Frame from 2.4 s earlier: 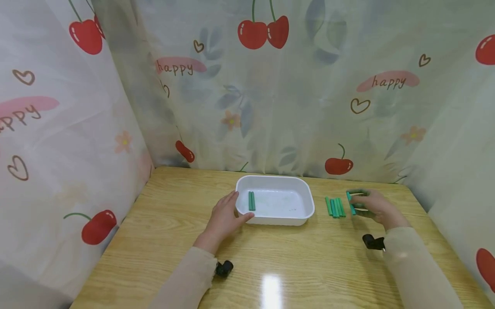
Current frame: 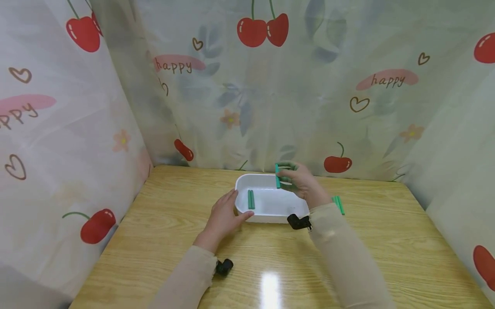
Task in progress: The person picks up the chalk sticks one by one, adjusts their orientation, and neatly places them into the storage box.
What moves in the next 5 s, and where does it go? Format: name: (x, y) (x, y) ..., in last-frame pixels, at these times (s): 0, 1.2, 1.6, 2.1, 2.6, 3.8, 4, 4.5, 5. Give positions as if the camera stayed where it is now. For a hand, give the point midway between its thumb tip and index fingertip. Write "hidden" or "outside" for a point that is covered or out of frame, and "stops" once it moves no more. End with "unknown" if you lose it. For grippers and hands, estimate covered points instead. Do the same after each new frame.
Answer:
teal green chalk stick: (278, 176) (260, 195) (259, 199) stops
right hand: (275, 169) (260, 191) (259, 193) (259, 190) (264, 184) (295, 176) (303, 176) (323, 177) (340, 179)

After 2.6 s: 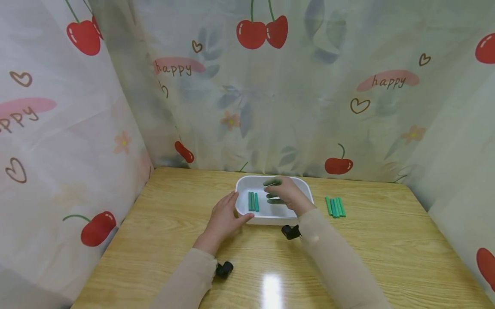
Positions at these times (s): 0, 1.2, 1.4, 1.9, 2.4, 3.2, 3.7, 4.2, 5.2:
right hand: (264, 186) (296, 178) (303, 178) (324, 179) (341, 180) (342, 191) (339, 196) (338, 197) (341, 204)

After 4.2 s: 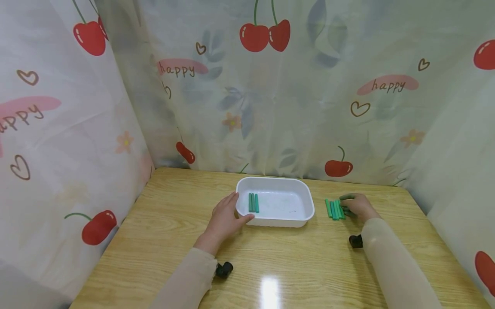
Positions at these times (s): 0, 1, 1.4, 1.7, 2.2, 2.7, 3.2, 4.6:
green chalk stick: (342, 209) (346, 214) (348, 215) (350, 212) (348, 205) (339, 197) (326, 189) (273, 184)
right hand: (337, 199) (340, 205) (342, 205) (343, 203) (341, 195) (332, 188) (319, 179) (271, 178)

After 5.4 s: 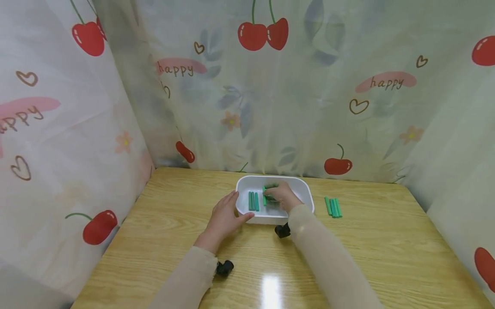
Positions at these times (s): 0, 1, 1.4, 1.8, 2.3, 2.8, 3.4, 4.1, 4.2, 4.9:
right hand: (263, 191) (264, 193) (266, 191) (269, 189) (275, 187) (284, 188) (302, 189) (322, 188) (325, 187) (334, 185)

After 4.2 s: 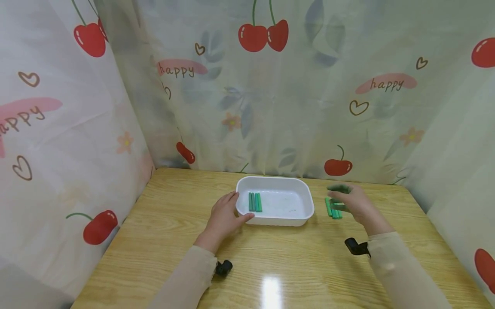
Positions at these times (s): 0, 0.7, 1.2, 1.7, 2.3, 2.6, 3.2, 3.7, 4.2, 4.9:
green chalk stick: (339, 210) (339, 210) (339, 210) (339, 210) (339, 210) (339, 210) (343, 213) (348, 214) (349, 209) (344, 192)
right hand: (325, 188) (334, 186) (335, 192) (335, 196) (334, 199) (334, 201) (339, 204) (344, 205) (343, 199) (337, 184)

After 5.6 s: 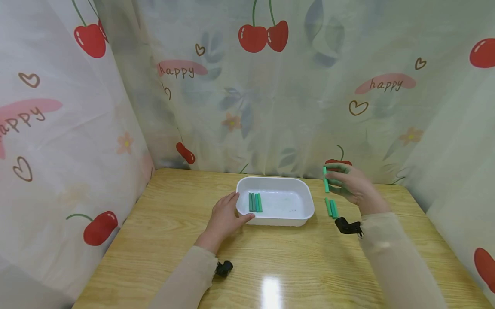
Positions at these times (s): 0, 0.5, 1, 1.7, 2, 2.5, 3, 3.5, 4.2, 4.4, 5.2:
green chalk stick: (326, 179) (310, 174) (291, 172) (272, 183) (267, 189) (265, 197) (264, 202) stops
right hand: (320, 170) (306, 165) (288, 164) (269, 176) (266, 182) (264, 192) (263, 193) (268, 188) (282, 186) (291, 187) (316, 189)

